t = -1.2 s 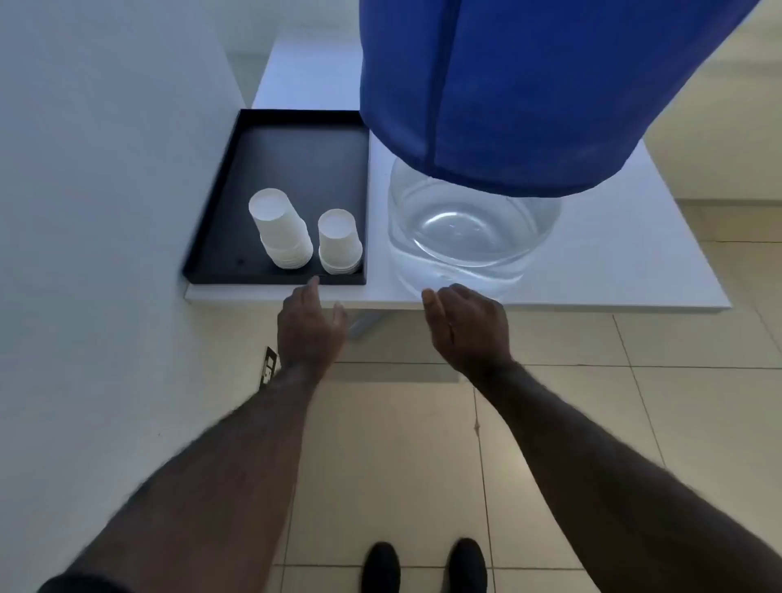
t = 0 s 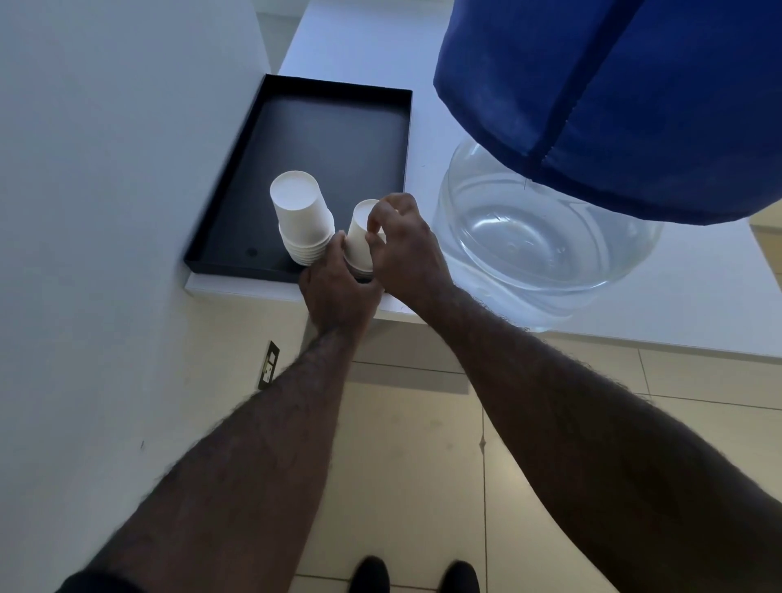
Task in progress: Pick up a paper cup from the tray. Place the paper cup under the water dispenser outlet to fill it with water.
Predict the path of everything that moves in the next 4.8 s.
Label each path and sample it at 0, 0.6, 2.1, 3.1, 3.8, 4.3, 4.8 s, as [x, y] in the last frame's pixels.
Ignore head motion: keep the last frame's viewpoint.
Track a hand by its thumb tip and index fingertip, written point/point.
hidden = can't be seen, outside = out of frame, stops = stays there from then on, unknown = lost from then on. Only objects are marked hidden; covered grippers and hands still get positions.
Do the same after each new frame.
white paper cup: [364, 229] [365, 219] [453, 363] [521, 371] stops
left hand: [379, 263]/[344, 235] [381, 261]/[342, 228] [479, 385]/[461, 315] [546, 365]/[536, 348] [549, 339]/[537, 333] stops
right hand: [373, 231]/[376, 228] [376, 216]/[378, 209] [429, 392]/[458, 345] [487, 379]/[527, 352] stops

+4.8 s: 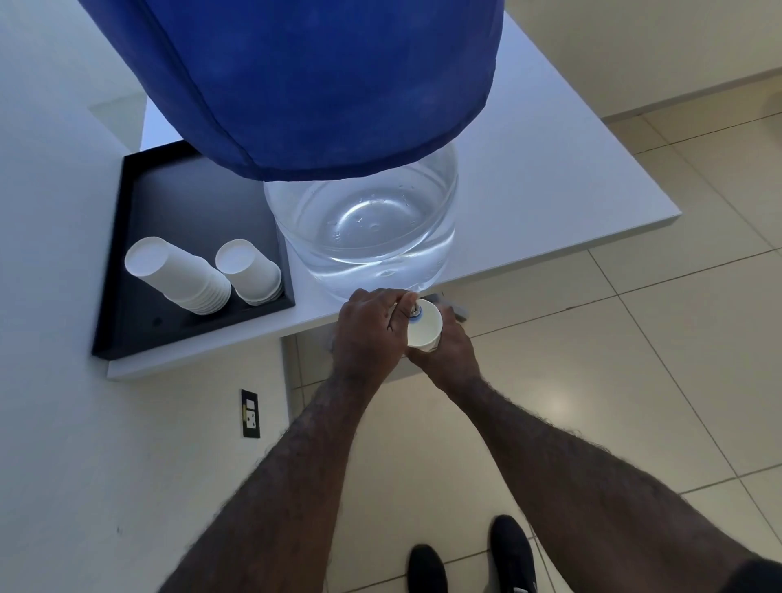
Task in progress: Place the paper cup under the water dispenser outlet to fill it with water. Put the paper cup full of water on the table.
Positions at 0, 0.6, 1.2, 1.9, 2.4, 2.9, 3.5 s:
white paper cup: [423, 325] [423, 325] [424, 325] [427, 337] [457, 349] [489, 254] [490, 219]
left hand: [411, 295]/[405, 291] [411, 295]/[405, 291] [411, 296]/[404, 292] [412, 338]/[411, 317] [419, 335]/[413, 316] [422, 328]/[421, 318] [421, 330]/[420, 320]
right hand: [396, 345]/[424, 308] [395, 344]/[424, 308] [397, 344]/[424, 308] [397, 354]/[426, 319] [439, 371]/[468, 334] [461, 283]/[504, 243] [468, 242]/[508, 211]

